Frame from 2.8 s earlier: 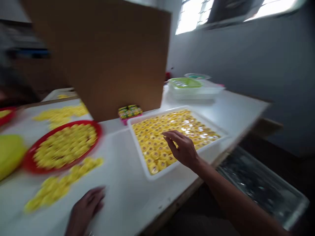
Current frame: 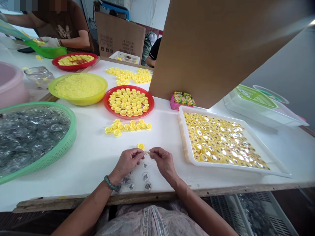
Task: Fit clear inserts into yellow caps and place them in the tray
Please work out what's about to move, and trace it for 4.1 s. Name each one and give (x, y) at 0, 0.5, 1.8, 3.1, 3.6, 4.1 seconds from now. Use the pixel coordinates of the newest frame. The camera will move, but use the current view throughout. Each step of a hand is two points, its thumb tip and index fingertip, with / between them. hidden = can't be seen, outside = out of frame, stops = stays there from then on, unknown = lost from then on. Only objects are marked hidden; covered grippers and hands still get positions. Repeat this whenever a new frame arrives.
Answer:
clear printed insert: (147, 153) (142, 151) (142, 155) (142, 149) (142, 147) (140, 147)
left hand: (145, 153)/(145, 155) (143, 151)/(143, 151) (143, 153)/(141, 151) (141, 146)/(138, 143) (138, 142)/(141, 143) (138, 144)/(140, 145)
right hand: (150, 153)/(150, 153) (146, 153)/(144, 152) (141, 158)/(141, 155) (142, 152)/(139, 146) (142, 149)/(141, 147) (141, 149)/(141, 148)

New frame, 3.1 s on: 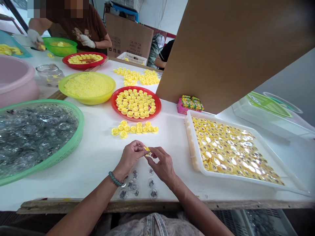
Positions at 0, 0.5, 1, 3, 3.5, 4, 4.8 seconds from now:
yellow cap: (147, 149) (147, 151) (146, 151) (252, 142) (243, 142) hidden hidden
right hand: (149, 157)/(147, 150) (148, 153)/(148, 151) (148, 153)/(148, 153) (252, 145)/(253, 142) (244, 142)/(243, 140) (253, 139)/(251, 130) (158, 164)/(154, 166)

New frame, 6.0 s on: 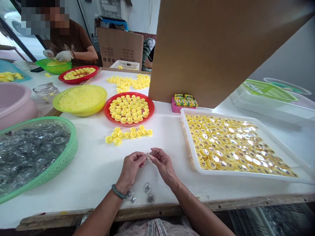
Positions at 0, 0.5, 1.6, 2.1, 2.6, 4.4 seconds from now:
yellow cap: (150, 132) (150, 132) (157, 157) (157, 156) (157, 158) (243, 162)
clear printed insert: (149, 157) (160, 155) (164, 160) (159, 156) hidden hidden
left hand: (147, 156)/(147, 156) (156, 148)/(156, 149) (153, 160)/(156, 154) (153, 156)/(158, 156) (154, 155)/(158, 155) (155, 155)/(149, 153)
right hand: (151, 157)/(150, 151) (158, 158)/(158, 154) (163, 164)/(160, 157) (160, 158)/(158, 158) (159, 160)/(157, 159) (250, 167)/(242, 159)

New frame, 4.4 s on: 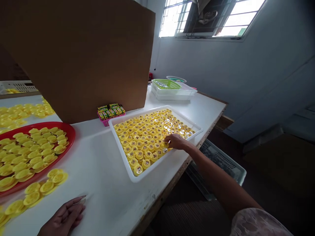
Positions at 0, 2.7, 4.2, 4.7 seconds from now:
left hand: (80, 203)/(79, 200) (93, 228)/(94, 223) outside/(70, 233) outside/(79, 229)
right hand: (170, 145)/(165, 143) (98, 202)/(100, 195) outside outside

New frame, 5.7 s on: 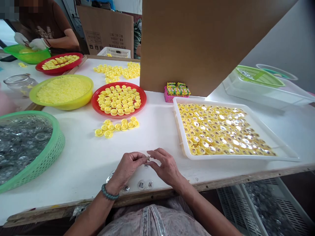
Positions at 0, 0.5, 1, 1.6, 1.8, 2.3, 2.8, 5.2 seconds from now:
yellow cap: hidden hidden hidden (134, 146) (139, 150) (137, 151) (140, 149) (216, 143)
yellow cap: (108, 134) (108, 134) (108, 133) (128, 149) (132, 150) (131, 150) (132, 150) (144, 144)
clear printed insert: (147, 163) (145, 163) (143, 152) (145, 155) (146, 153) (139, 151) (141, 148) hidden
left hand: (149, 158)/(149, 159) (146, 158)/(145, 161) (110, 136)/(110, 129) (125, 152)/(133, 145) (127, 154)/(136, 145) (125, 151)/(132, 145) (125, 153)/(132, 147) unknown
right hand: (149, 162)/(147, 153) (148, 163)/(143, 153) (142, 158)/(140, 151) (143, 162)/(142, 152) (144, 159)/(143, 150) (139, 156)/(137, 150) (142, 149)/(138, 146) (215, 145)/(214, 142)

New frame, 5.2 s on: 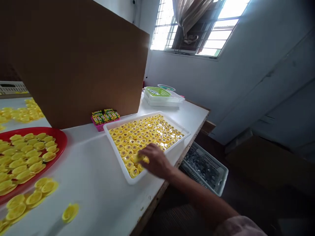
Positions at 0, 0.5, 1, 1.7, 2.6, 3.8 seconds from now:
yellow cap: (139, 159) (164, 145) hidden hidden hidden hidden
clear printed insert: outside outside outside hidden (76, 230) (86, 206)
right hand: (139, 161)/(138, 158) (165, 147)/(167, 146) (158, 143)/(159, 141) outside outside (79, 217)/(70, 213)

